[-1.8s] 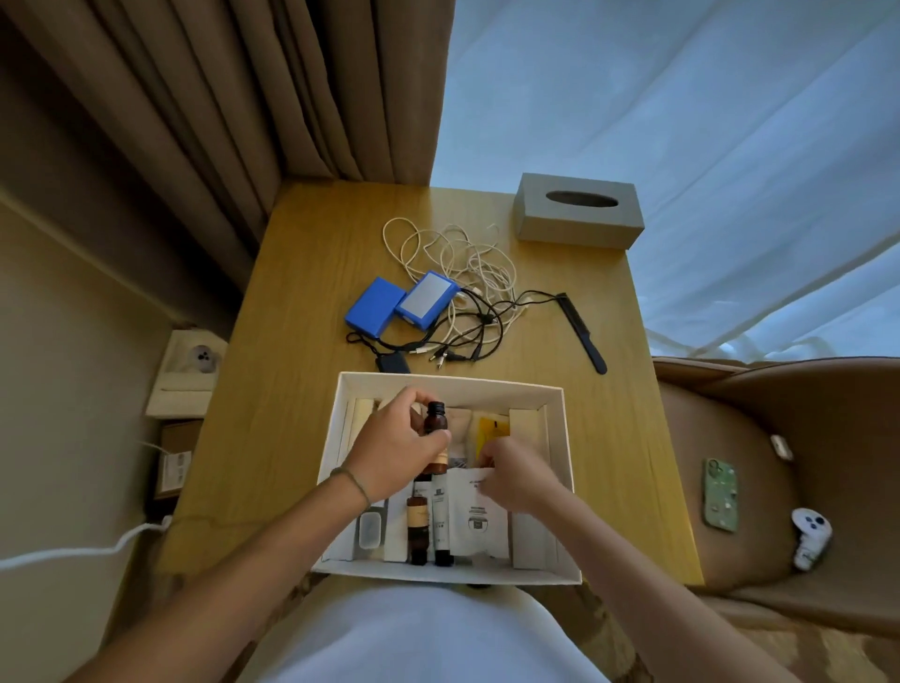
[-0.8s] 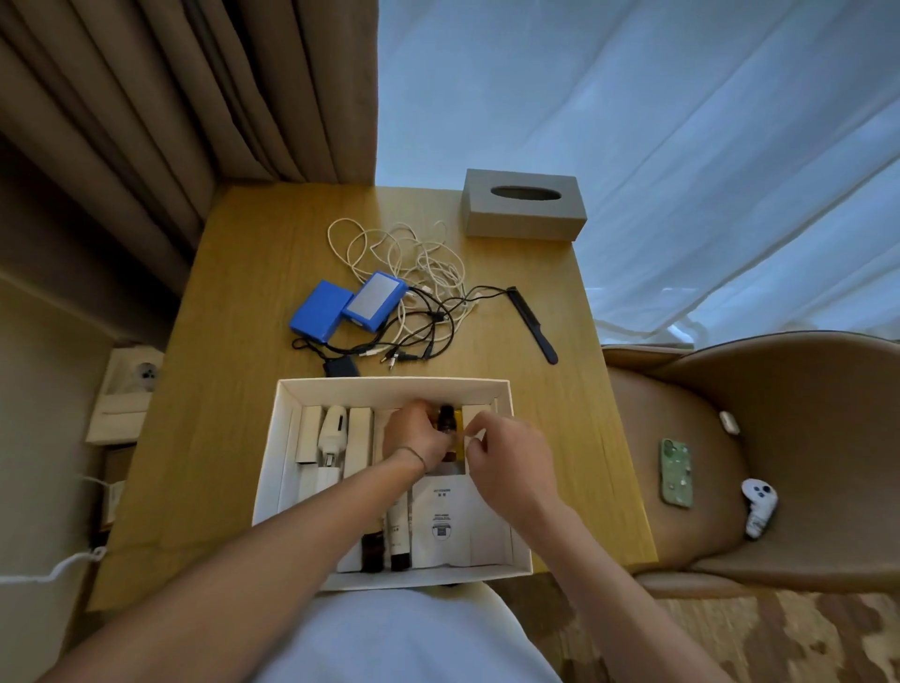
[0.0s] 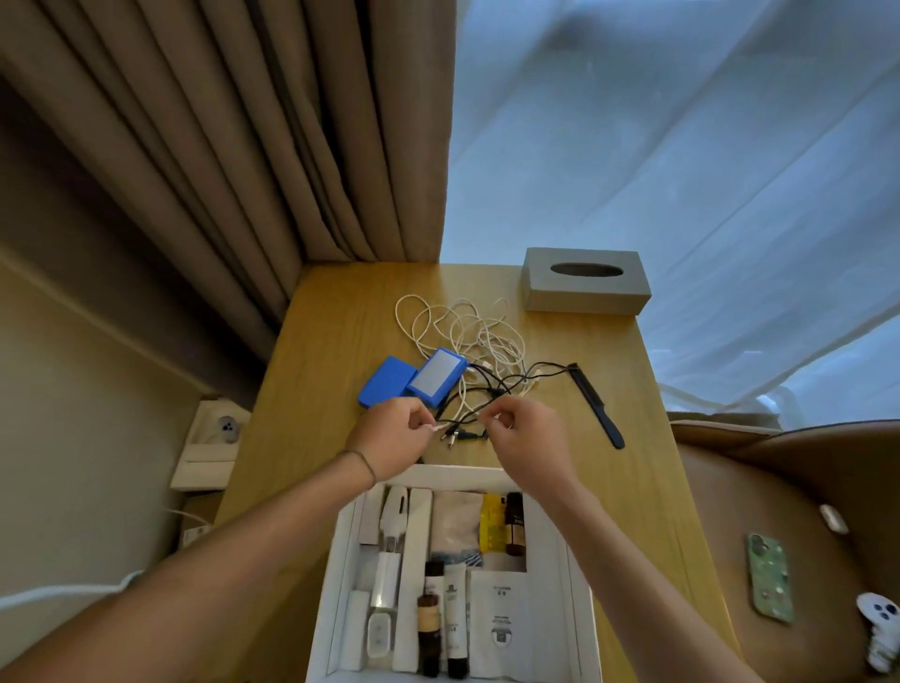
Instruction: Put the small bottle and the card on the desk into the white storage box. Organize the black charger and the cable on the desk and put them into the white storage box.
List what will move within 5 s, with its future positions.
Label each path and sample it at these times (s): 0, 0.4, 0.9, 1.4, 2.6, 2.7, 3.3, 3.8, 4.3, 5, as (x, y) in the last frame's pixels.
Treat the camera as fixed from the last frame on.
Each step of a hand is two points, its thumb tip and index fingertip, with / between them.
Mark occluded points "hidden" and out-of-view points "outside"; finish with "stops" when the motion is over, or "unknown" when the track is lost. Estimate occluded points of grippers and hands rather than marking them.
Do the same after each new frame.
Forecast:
black charger with cable: (403, 450) (403, 450) (409, 444) (373, 427) (333, 370) (340, 367) (376, 405) (374, 475) (372, 436) (394, 533)
left hand: (427, 422)/(434, 425) (417, 425)/(387, 432) (420, 424)/(412, 416) (411, 388)/(411, 399) (335, 324)/(351, 291) (333, 337)/(339, 293) (416, 402)/(404, 316) (435, 465)/(441, 400) (377, 415)/(375, 382) (407, 509)/(398, 486)
right hand: (488, 415)/(476, 415) (466, 405)/(456, 406) (471, 413)/(459, 411) (417, 394)/(406, 383) (462, 396)/(450, 416) (463, 399)/(449, 415) (442, 440)/(440, 453) (451, 379)/(440, 401) (455, 478)/(439, 485) (408, 433)/(432, 444)

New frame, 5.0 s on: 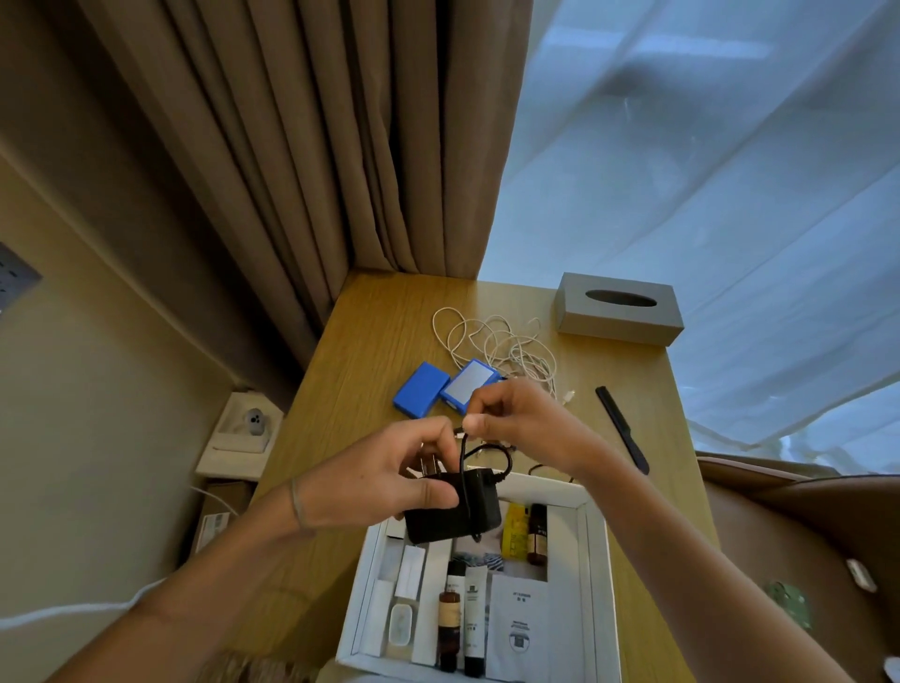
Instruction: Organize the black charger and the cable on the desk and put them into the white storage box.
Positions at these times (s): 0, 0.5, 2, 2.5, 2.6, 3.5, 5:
black charger with cable: (453, 506) (400, 403) (440, 454) (385, 354) (382, 342) (438, 419) (393, 417)
left hand: (459, 490)/(450, 469) (395, 406)/(398, 381) (449, 437)/(454, 419) (364, 328)/(401, 322) (360, 313)/(394, 306) (454, 408)/(466, 376) (393, 376)/(427, 377)
right hand: (458, 425)/(477, 439) (452, 473)/(457, 503) (479, 406)/(482, 421) (468, 431)/(458, 472) (487, 437)/(474, 466) (489, 373)/(490, 390) (458, 431)/(464, 456)

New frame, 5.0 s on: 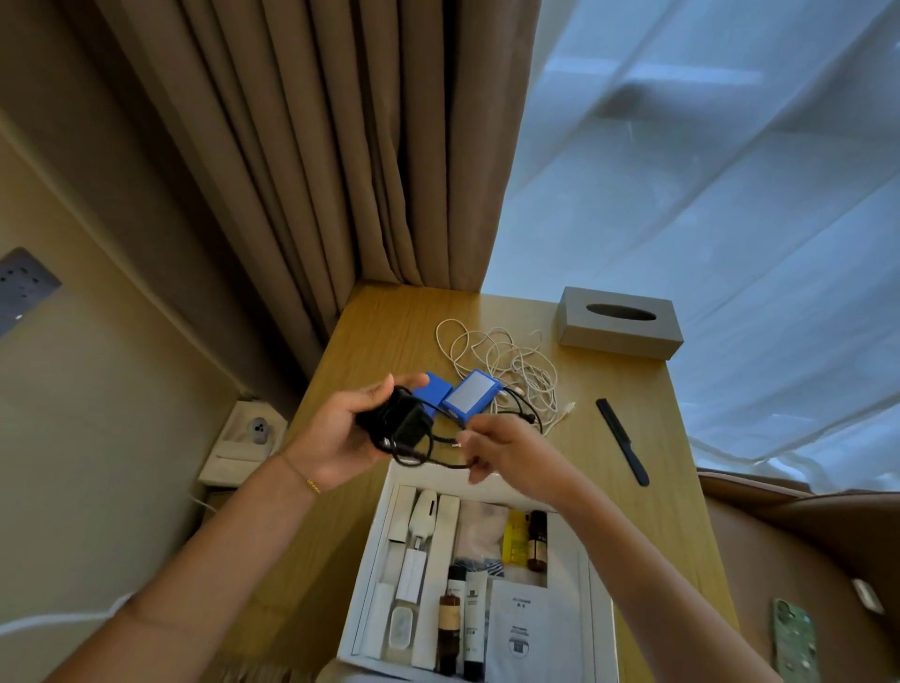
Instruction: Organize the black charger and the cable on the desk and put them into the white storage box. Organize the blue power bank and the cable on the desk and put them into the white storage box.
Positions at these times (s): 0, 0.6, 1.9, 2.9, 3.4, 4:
black charger with cable: (397, 420) (400, 409) (463, 470) (510, 547) stops
left hand: (397, 379)/(430, 381) (393, 376)/(411, 377) (459, 463)/(444, 455) (412, 495)/(428, 500) (436, 466)/(447, 474) (479, 399)/(472, 377)
right hand: (459, 435)/(464, 458) (444, 461)/(441, 484) (490, 462)/(484, 454) (517, 518)/(513, 520) (527, 503)/(528, 529) (533, 413)/(525, 435)

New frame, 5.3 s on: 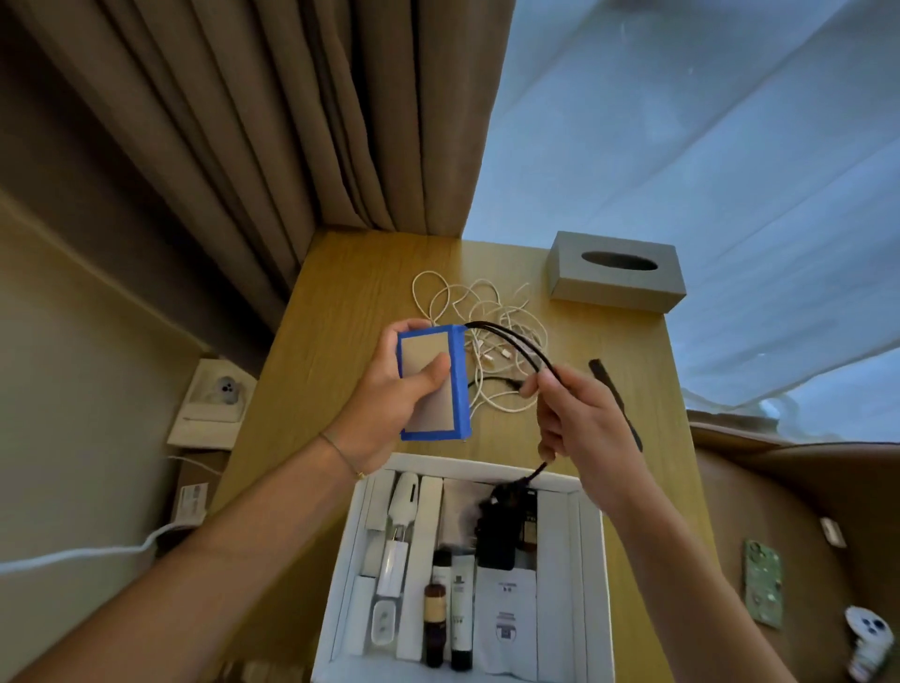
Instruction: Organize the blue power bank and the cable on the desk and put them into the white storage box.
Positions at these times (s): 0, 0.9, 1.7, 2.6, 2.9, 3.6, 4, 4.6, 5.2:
blue power bank with silver label: (432, 382) (456, 520) stops
plain blue power bank: (398, 369) (398, 369) (398, 369) (405, 365) (415, 360) (397, 369) (411, 421) (484, 466) (504, 612)
left hand: (448, 357)/(433, 326) (457, 515)/(443, 483) (466, 540)/(440, 476) (394, 380)/(398, 363) (427, 375)/(404, 332) (415, 347)/(396, 344) (410, 371)/(428, 313) (481, 368)/(463, 395) (463, 488)/(498, 489)
right hand: (543, 375)/(522, 397) (543, 555)/(526, 518) (539, 547)/(535, 520) (462, 414)/(449, 406) (447, 419)/(433, 409) (400, 396)/(430, 366) (412, 426)/(427, 373) (511, 453)/(513, 425) (520, 582)/(522, 580)

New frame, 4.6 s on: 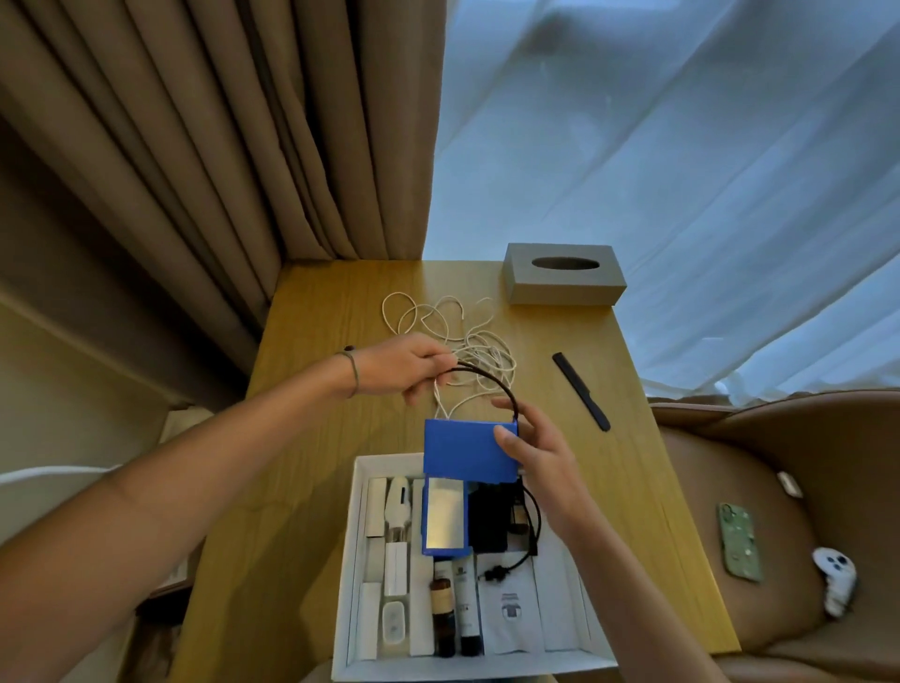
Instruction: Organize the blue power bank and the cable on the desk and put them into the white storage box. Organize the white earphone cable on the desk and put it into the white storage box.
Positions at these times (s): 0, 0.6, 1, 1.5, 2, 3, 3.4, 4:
plain blue power bank: (470, 451) (506, 588) (496, 620) (500, 623) (503, 624) (501, 609) stops
white cable: (478, 359) (478, 359) (478, 359) (478, 359) (478, 359) (478, 359) (473, 372) (496, 367)
left hand: (456, 360)/(443, 386) (454, 472)/(485, 468) (461, 510)/(478, 514) (483, 548)/(494, 550) (415, 568)/(430, 564) (498, 426)/(498, 433) (529, 443)/(516, 431) (527, 348)/(540, 359)
right hand: (492, 430)/(490, 406) (516, 551)/(518, 550) (517, 585)/(519, 583) (496, 546)/(487, 540) (489, 544)/(498, 544) (552, 415)/(541, 415) (568, 427)/(558, 427) (536, 394)/(524, 376)

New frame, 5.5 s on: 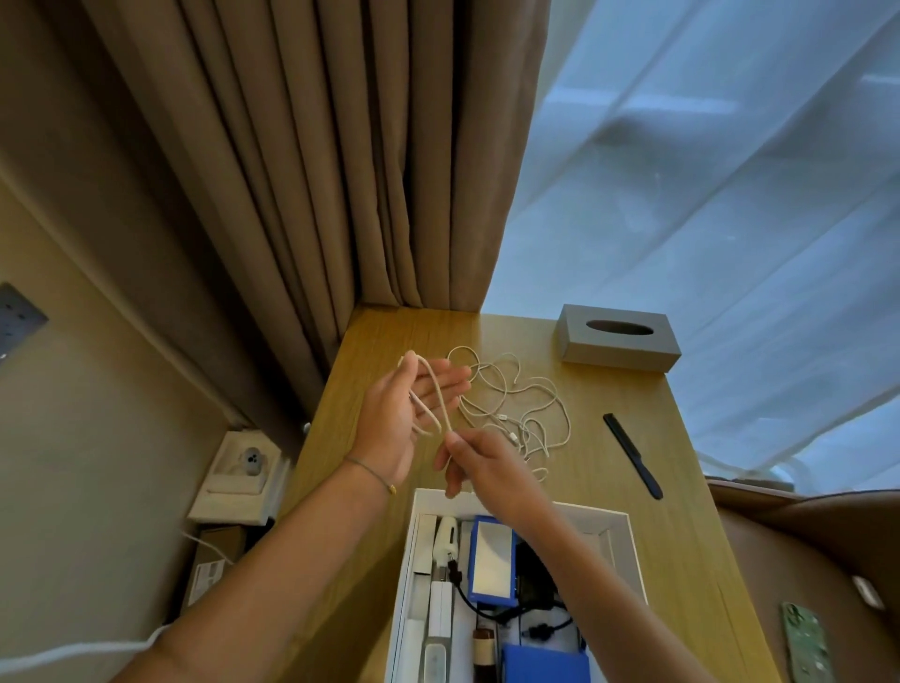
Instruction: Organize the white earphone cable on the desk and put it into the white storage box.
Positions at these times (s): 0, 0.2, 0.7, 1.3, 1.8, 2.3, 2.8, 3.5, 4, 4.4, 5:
white cable: (429, 394) (418, 392) (442, 420) (449, 370) (399, 389) (482, 411) (406, 379) (481, 448) (461, 496) (500, 558) (576, 610)
left hand: (410, 355)/(447, 370) (398, 337)/(424, 362) (443, 354)/(432, 376) (439, 359)/(467, 368) (367, 288)/(393, 312) (517, 418)/(495, 468) (375, 324)/(420, 355) (512, 453)/(507, 495) (460, 450)/(489, 480) (537, 562)/(502, 548) (574, 592)/(568, 596)
right hand: (446, 433)/(435, 466) (441, 466)/(427, 478) (474, 432)/(470, 440) (491, 402)/(491, 420) (440, 486)/(453, 505) (507, 352)/(514, 375) (441, 481)/(432, 481) (509, 419)/(514, 424) (483, 506)/(469, 494) (553, 550)/(538, 543) (598, 570)/(583, 563)

